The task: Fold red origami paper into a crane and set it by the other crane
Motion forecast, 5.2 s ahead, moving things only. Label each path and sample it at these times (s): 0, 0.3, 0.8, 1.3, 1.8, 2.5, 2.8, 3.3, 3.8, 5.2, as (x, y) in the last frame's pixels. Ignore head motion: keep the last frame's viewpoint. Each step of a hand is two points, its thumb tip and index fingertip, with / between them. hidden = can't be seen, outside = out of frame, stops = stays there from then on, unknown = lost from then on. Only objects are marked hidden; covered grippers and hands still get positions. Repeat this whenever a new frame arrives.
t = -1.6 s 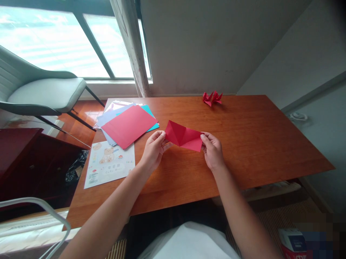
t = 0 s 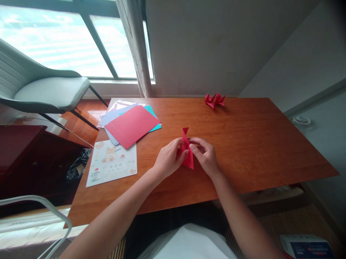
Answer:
creased red origami paper: (186, 150) (186, 150) (185, 149) (188, 147) (186, 145) (188, 146) (189, 147) (188, 150) (186, 151) (194, 150)
left hand: (187, 151)/(188, 146) (190, 150)/(187, 145) (194, 156)/(188, 146) (189, 151)/(183, 145) (179, 141)/(180, 139) (183, 153)/(190, 145) (185, 157)/(191, 146) (191, 163)/(191, 145) (182, 157)/(177, 140) (189, 151)/(191, 142)
right hand: (191, 145)/(187, 141) (189, 147)/(186, 143) (189, 148)/(187, 143) (194, 142)/(192, 139) (202, 137)/(200, 137) (199, 141)/(200, 133) (198, 144)/(193, 137) (192, 152)/(185, 138) (191, 152)/(194, 135) (201, 138)/(200, 138)

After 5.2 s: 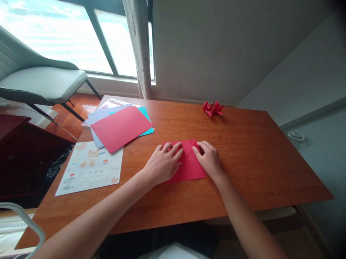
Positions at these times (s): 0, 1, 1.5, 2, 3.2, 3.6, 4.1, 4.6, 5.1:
left hand: (181, 162)/(184, 151) (181, 159)/(183, 145) (182, 158)/(182, 142) (180, 152)/(180, 143) (181, 151)/(180, 143) (181, 150)/(181, 142) (172, 165)/(181, 159) (172, 166)/(183, 156) (174, 166)/(184, 157)
right hand: (195, 147)/(194, 147) (195, 148)/(195, 147) (196, 154)/(192, 149) (193, 160)/(185, 148) (190, 163)/(182, 156) (195, 158)/(187, 151) (201, 152)/(197, 151) (198, 152)/(195, 152) (198, 152)/(195, 152)

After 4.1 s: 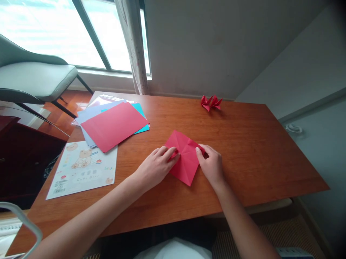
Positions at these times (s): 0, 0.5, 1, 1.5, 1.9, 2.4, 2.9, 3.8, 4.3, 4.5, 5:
left hand: (169, 163)/(178, 157) (169, 164)/(181, 154) (171, 164)/(181, 154) (167, 162)/(178, 154) (175, 149)/(174, 145) (175, 149)/(176, 137) stops
right hand: (199, 149)/(194, 147) (195, 149)/(192, 149) (196, 149)/(192, 149) (197, 149)/(192, 148) (197, 150)/(192, 147) (195, 152)/(189, 144) (190, 158)/(178, 152) (189, 160)/(180, 156) stops

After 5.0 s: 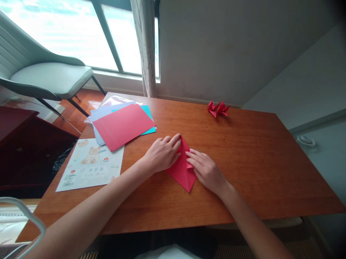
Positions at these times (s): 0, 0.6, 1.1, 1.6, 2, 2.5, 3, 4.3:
left hand: (180, 152)/(181, 141) (180, 153)/(181, 141) (179, 152)/(182, 140) (180, 153)/(181, 140) (182, 161)/(186, 146) (184, 162)/(184, 144) stops

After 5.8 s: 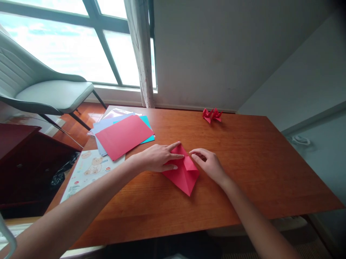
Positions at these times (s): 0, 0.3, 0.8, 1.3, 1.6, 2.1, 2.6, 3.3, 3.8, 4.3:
left hand: (175, 168)/(185, 157) (177, 167)/(186, 157) (178, 170)/(185, 158) (179, 169)/(184, 159) (179, 170)/(183, 159) (179, 171)/(184, 160) (175, 171)/(183, 167) (175, 172)/(186, 165) (175, 172)/(184, 168) (166, 172)/(174, 164)
right hand: (193, 155)/(190, 154) (186, 154)/(188, 154) (186, 152)/(188, 154) (183, 147)/(187, 149) (178, 141)/(184, 142) (179, 137)/(184, 140) (180, 142)/(186, 144) (186, 150)/(191, 148) (181, 147)/(188, 144) (185, 136)/(186, 141)

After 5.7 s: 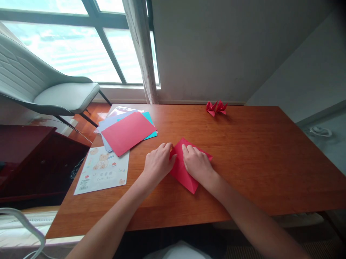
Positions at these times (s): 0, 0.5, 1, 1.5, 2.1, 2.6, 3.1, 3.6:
creased red origami paper: (185, 166) (187, 167) (192, 167) (194, 170) (195, 171) stops
left hand: (173, 154)/(172, 147) (181, 155)/(183, 145) (181, 165)/(186, 147) (178, 163)/(184, 145) (183, 165)/(192, 150) (182, 168)/(191, 151) (180, 170)/(190, 156) (183, 170)/(191, 157)
right hand: (186, 155)/(183, 146) (186, 154)/(184, 151) (189, 149)/(187, 149) (194, 146)/(193, 138) (193, 146)/(192, 140) (196, 145)/(191, 139) (193, 144)/(189, 141) (190, 148)/(189, 141)

